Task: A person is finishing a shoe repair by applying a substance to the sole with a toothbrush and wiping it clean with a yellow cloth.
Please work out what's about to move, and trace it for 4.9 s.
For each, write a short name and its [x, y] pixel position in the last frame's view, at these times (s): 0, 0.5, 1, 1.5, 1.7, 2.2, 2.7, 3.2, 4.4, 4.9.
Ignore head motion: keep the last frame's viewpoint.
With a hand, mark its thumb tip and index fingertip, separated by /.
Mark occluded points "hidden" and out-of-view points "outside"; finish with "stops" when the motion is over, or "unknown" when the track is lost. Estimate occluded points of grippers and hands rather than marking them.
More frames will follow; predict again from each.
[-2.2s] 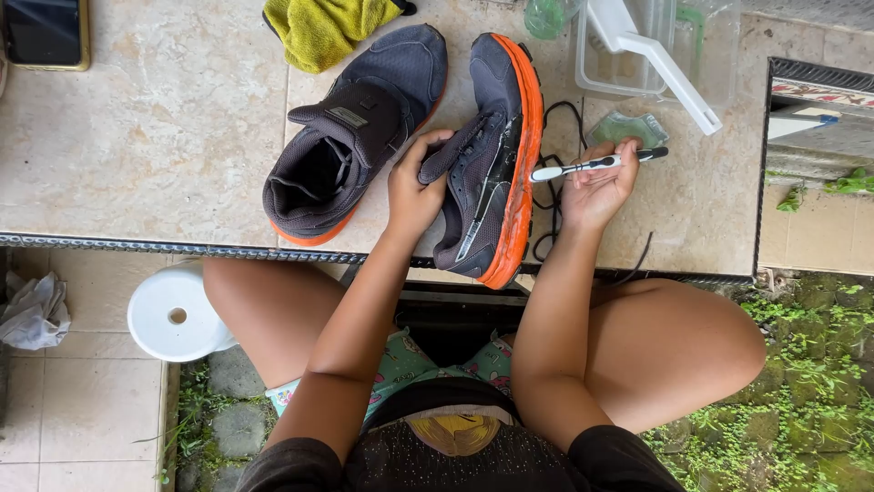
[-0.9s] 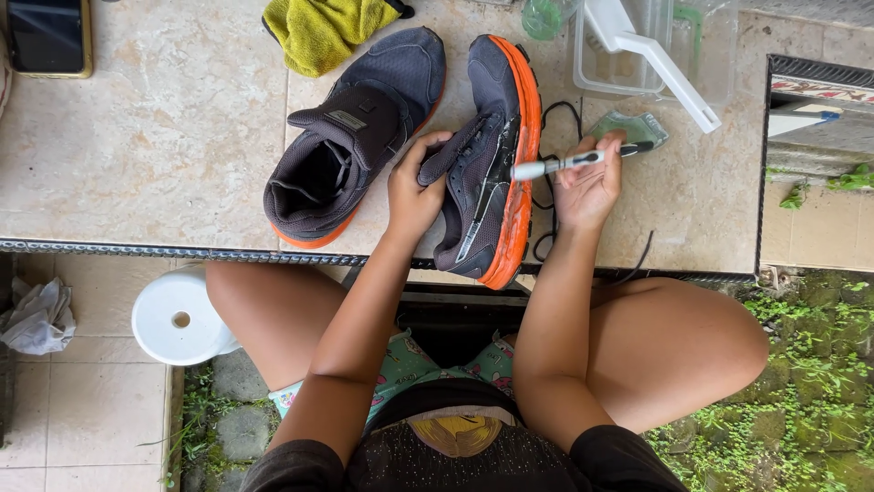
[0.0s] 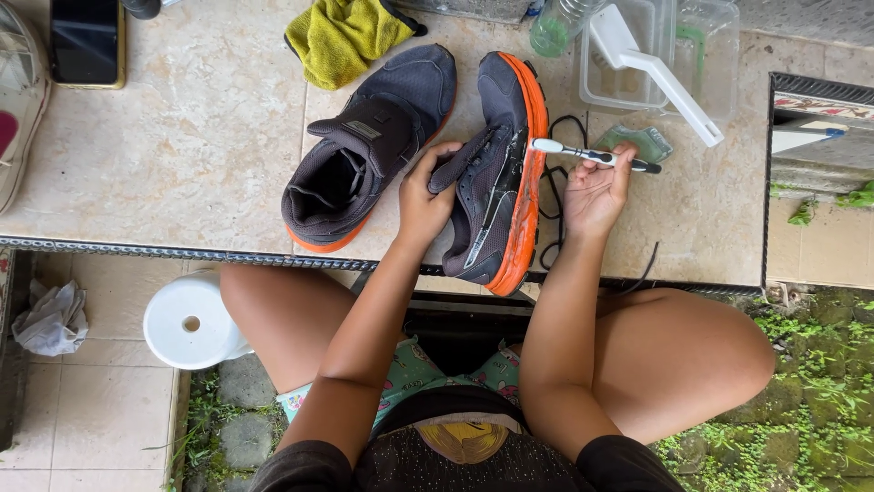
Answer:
white and black toothbrush: [597, 156] [591, 166] [591, 172] [598, 158] [598, 158] [604, 158] [603, 167] [604, 157] [601, 175] [608, 173]
right hand: [636, 154]/[618, 151] [633, 155]/[614, 156] [629, 154]/[610, 158] [640, 153]/[621, 152] [641, 158]/[621, 153] [645, 159]/[625, 156] [644, 163]/[624, 162] [646, 162]/[626, 156] [640, 161]/[620, 164] [647, 167]/[630, 168]

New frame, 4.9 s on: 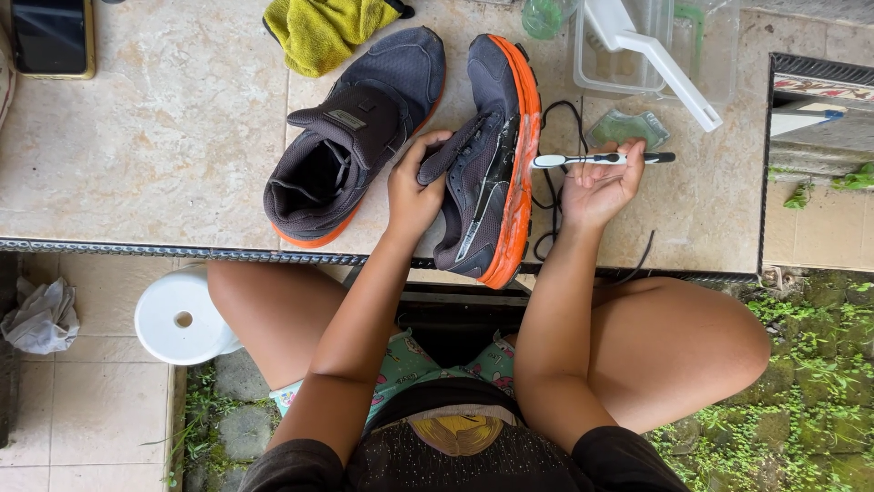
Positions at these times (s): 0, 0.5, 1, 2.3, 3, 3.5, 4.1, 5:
white and black toothbrush: [604, 160] [603, 164] [604, 161] [596, 161] [591, 158] [583, 142] [587, 163] [634, 133]
right hand: [643, 153]/[626, 155] [641, 151]/[624, 155] [642, 152]/[626, 154] [636, 145]/[615, 150] [630, 144]/[610, 147] [622, 136]/[604, 135] [635, 144]/[604, 158] [669, 158]/[646, 148]

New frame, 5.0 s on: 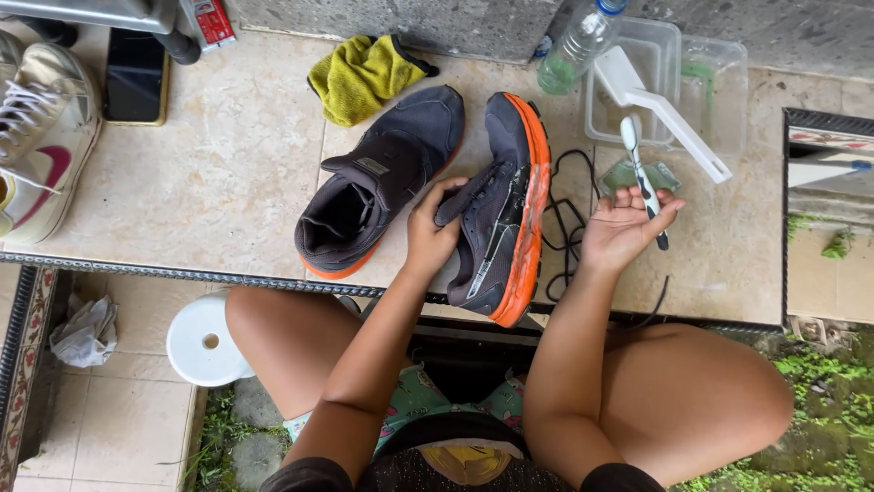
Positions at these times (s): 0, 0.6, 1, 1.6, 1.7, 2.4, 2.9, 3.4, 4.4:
white and black toothbrush: [645, 183] [691, 230] [697, 245] [703, 234] [710, 236] [697, 231] [703, 234] [641, 213] [592, 203]
right hand: [679, 207]/[657, 197] [720, 241]/[706, 239] [712, 244]/[706, 241] [727, 238]/[732, 247] [733, 237]/[738, 246] [736, 234]/[731, 254] [742, 240]/[740, 259] [691, 210]/[689, 227] [615, 214]/[669, 163]

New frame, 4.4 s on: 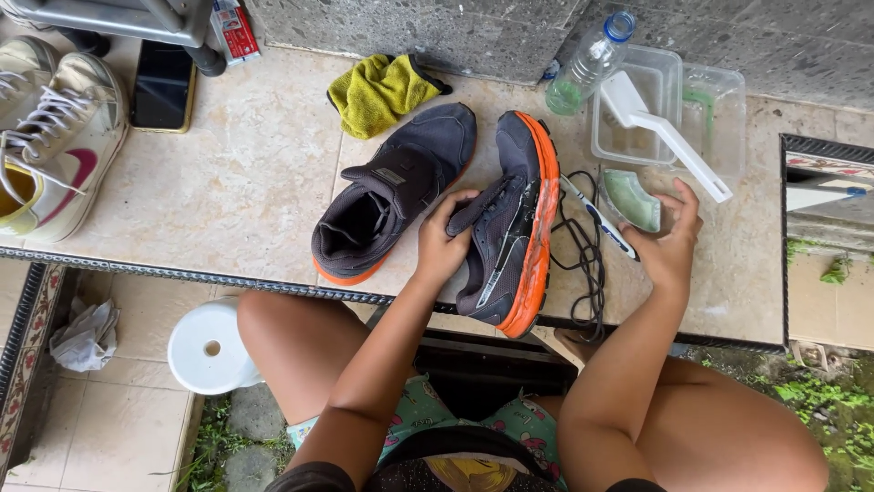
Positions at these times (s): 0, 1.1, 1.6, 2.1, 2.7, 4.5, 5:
white and black toothbrush: [601, 220] [601, 220] [601, 220] [596, 215] [596, 215] [704, 233] [693, 226]
small green dish: [632, 200] [651, 208] [632, 204] [627, 196] stops
right hand: [623, 230]/[675, 182] [632, 227]/[697, 189] [621, 217]/[667, 196] [620, 253]/[623, 234] [611, 265]/[617, 251] [724, 250]/[746, 264] [704, 243]/[732, 255]

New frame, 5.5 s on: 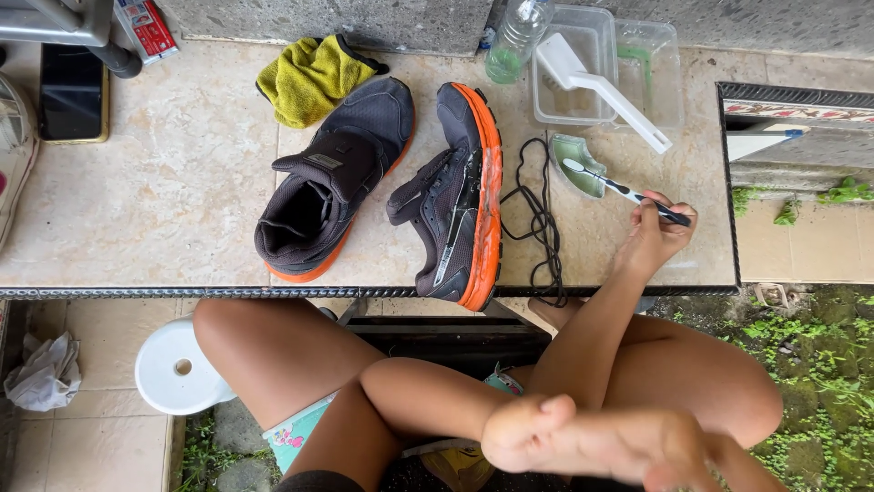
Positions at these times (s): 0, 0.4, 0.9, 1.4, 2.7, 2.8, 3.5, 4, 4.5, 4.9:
white and black toothbrush: [627, 193] [644, 189] [560, 181] [555, 198] [552, 210] [544, 216] [545, 219] [531, 171] [512, 187] [512, 187]
dark gray sneaker with orange sole: [459, 197] [459, 197] [452, 205] [453, 204] [449, 206] [449, 206] [447, 217] [427, 243] stops
yellow cloth: [313, 79] [313, 79] [313, 79] [313, 79] [313, 79] [313, 79] [313, 79] [310, 82] [434, 137] [615, 217]
left hand: [564, 399]/outside [437, 205]/[443, 192] [417, 195]/[430, 198] [405, 197]/[425, 211] [396, 200]/[416, 214] [396, 200]/[417, 213] [421, 208]/[439, 218] [328, 72]/[302, 19] unknown
right hand: [649, 201]/[672, 214] [677, 204]/[689, 200] [606, 182]/[606, 172] [595, 180]/[597, 177] [591, 183]/[597, 181] [577, 189]/[582, 186] [577, 188]/[582, 183] [537, 189]/[544, 185] [567, 189]/[569, 176] [626, 217]/[674, 188]

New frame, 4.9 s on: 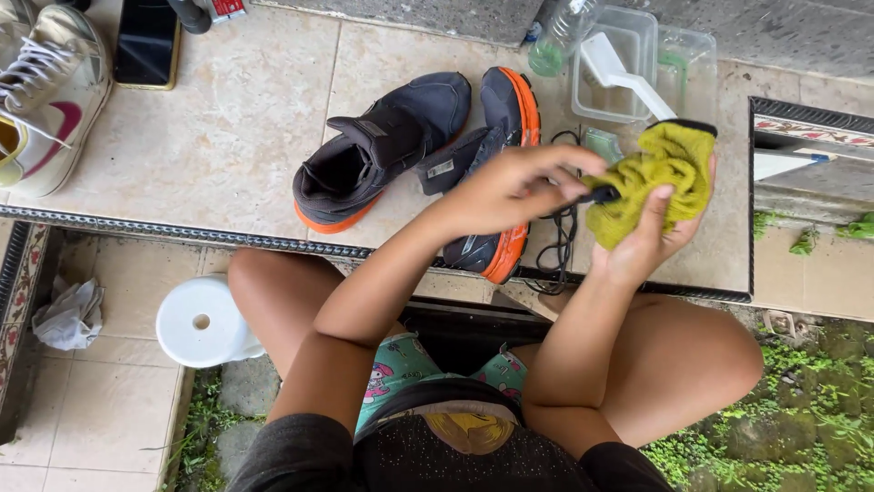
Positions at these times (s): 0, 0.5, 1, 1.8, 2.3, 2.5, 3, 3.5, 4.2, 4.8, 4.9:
dark gray sneaker with orange sole: [500, 157] [497, 179] [497, 181] [491, 165] [488, 161] stops
yellow cloth: [653, 183] [615, 159] [547, 137] [560, 174] [528, 216] [555, 181] [524, 213] [503, 218] [494, 200] [510, 162] [509, 172]
left hand: [560, 195]/[597, 163] [467, 190]/[472, 177] [482, 164]/[493, 158] [459, 154]/[481, 157] [460, 161]/[478, 162] [458, 158]/[478, 159] [454, 159]/[476, 158] [457, 165]/[476, 157] stops
right hand: [662, 188]/[709, 166] [591, 162]/[634, 156] [536, 165]/[514, 151] [591, 161]/[607, 126] [534, 230]/[507, 222] [569, 196]/[539, 169] [541, 228]/[501, 211] [531, 207]/[507, 181] [488, 247]/[503, 173] [527, 169]/[524, 138] [527, 185]/[510, 163]

